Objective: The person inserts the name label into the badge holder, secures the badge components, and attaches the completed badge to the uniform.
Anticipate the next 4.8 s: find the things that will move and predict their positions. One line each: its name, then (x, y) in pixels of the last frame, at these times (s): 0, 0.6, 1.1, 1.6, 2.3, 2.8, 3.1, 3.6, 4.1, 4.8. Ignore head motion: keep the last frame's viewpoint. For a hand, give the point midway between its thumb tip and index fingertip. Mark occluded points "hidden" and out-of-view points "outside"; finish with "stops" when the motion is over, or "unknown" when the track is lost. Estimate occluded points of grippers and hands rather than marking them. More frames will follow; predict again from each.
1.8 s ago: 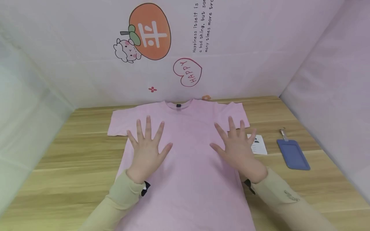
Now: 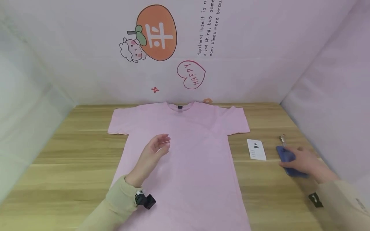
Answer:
blue badge holder frame: (290, 161) (283, 153) (277, 145) (270, 136) (223, 131) (210, 137) (208, 138) (198, 146) (201, 150) (190, 150)
blue badge holder back plate: (290, 161) (283, 153) hidden hidden hidden (210, 137) (208, 138) (198, 146) (201, 150) (190, 150)
metal badge clip with clear strap: (283, 140) (274, 140) (270, 141) (256, 134) (209, 131) (184, 143) (182, 146) (176, 143) (181, 140) (180, 121)
left hand: (173, 140) (176, 140) (175, 140) (178, 139) (181, 140) (187, 144) (187, 147) (184, 144) (184, 141) (190, 140)
right hand: (287, 155) (287, 157) (290, 151) (277, 142) (231, 135) (205, 144) (202, 146) (207, 147) (211, 145) (203, 144)

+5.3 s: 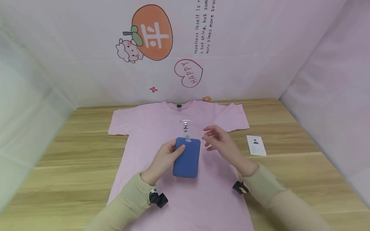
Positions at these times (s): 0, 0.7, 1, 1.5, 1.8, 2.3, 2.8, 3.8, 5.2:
blue badge holder frame: (187, 158) (192, 164) (197, 166) (194, 167) (194, 172) stops
blue badge holder back plate: (187, 158) (192, 164) (197, 166) (194, 167) (194, 172) stops
metal badge clip with clear strap: (186, 128) (198, 139) (198, 140) (197, 141) (196, 141) (195, 142) (197, 143) (201, 139) (202, 139)
left hand: (190, 146) (197, 154) (199, 151) (202, 148) (201, 151) (201, 151) (202, 154) (202, 148) (202, 152)
right hand: (206, 134) (199, 136) (199, 137) (199, 135) (198, 138) (198, 139) (200, 140) (205, 133) (205, 133)

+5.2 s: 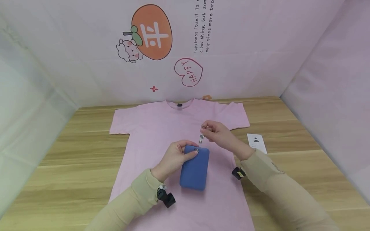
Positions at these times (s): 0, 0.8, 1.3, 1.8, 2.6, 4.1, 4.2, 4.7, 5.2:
blue badge holder frame: (195, 168) (186, 166) (176, 163) (174, 162) (174, 161) (178, 160) (178, 160) (180, 160) (181, 161)
blue badge holder back plate: (195, 168) (186, 166) (176, 163) (174, 162) (174, 161) (178, 160) (178, 160) (180, 160) (181, 161)
metal badge clip with clear strap: (202, 137) (207, 133) (208, 142) (206, 149) stops
left hand: (202, 151) (193, 149) (182, 145) (180, 145) (179, 144) (182, 143) (183, 143) (185, 143) (186, 144)
right hand: (205, 132) (212, 127) (213, 137) (210, 144) (209, 145) (203, 136) (201, 137) (195, 141) (192, 145)

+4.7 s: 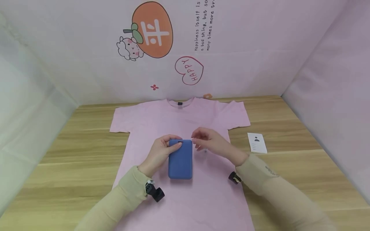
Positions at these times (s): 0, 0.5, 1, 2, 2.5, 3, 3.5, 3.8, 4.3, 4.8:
blue badge holder frame: (180, 159) (181, 160) (183, 158) (184, 149) (184, 150) (183, 152) (186, 150) (187, 150) (188, 150) (187, 153)
blue badge holder back plate: (180, 159) (181, 160) (183, 157) (185, 148) (184, 148) (185, 149) (189, 146) (189, 146) (190, 145) (194, 141)
left hand: (185, 142) (187, 143) (185, 142) (184, 147) (183, 148) (183, 150) (186, 153) (187, 153) stops
right hand: (195, 140) (192, 144) (195, 141) (201, 135) (201, 136) (201, 138) (205, 137) (207, 137) (208, 136) (212, 133)

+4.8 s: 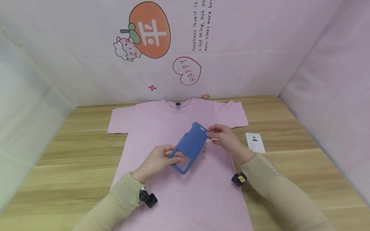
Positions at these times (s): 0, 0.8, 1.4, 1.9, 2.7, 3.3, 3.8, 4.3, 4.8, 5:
blue badge holder frame: (186, 154) (185, 156) (172, 151) (157, 143) (153, 140) (152, 141) (154, 141) (157, 142) stops
blue badge holder back plate: (193, 141) (196, 139) (200, 129) (189, 139) (178, 157) stops
left hand: (185, 157) (185, 157) (172, 153) (156, 145) (151, 142) (151, 143) (154, 144) (156, 145) stops
right hand: (211, 133) (214, 131) (218, 125) (205, 131) (189, 144) (190, 146) (194, 142) (199, 135) (210, 130) (217, 128)

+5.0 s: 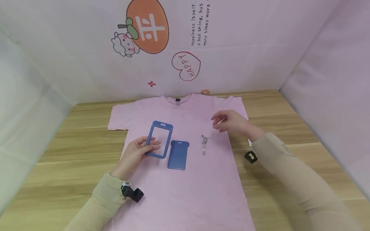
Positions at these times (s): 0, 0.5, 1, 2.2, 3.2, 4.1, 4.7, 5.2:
blue badge holder frame: (159, 140) (161, 140) (162, 141) (164, 144) (166, 145) (167, 146) (168, 147) (171, 146)
white name label card: (250, 142) (250, 142) (250, 142) (250, 142) (258, 138) (257, 138) (250, 133) (238, 134)
left hand: (158, 142) (160, 143) (161, 143) (163, 146) (165, 148) (166, 149) (168, 149) (170, 149)
right hand: (217, 124) (238, 119) (252, 122) (256, 131) (255, 134) (258, 132) (252, 126) (239, 127)

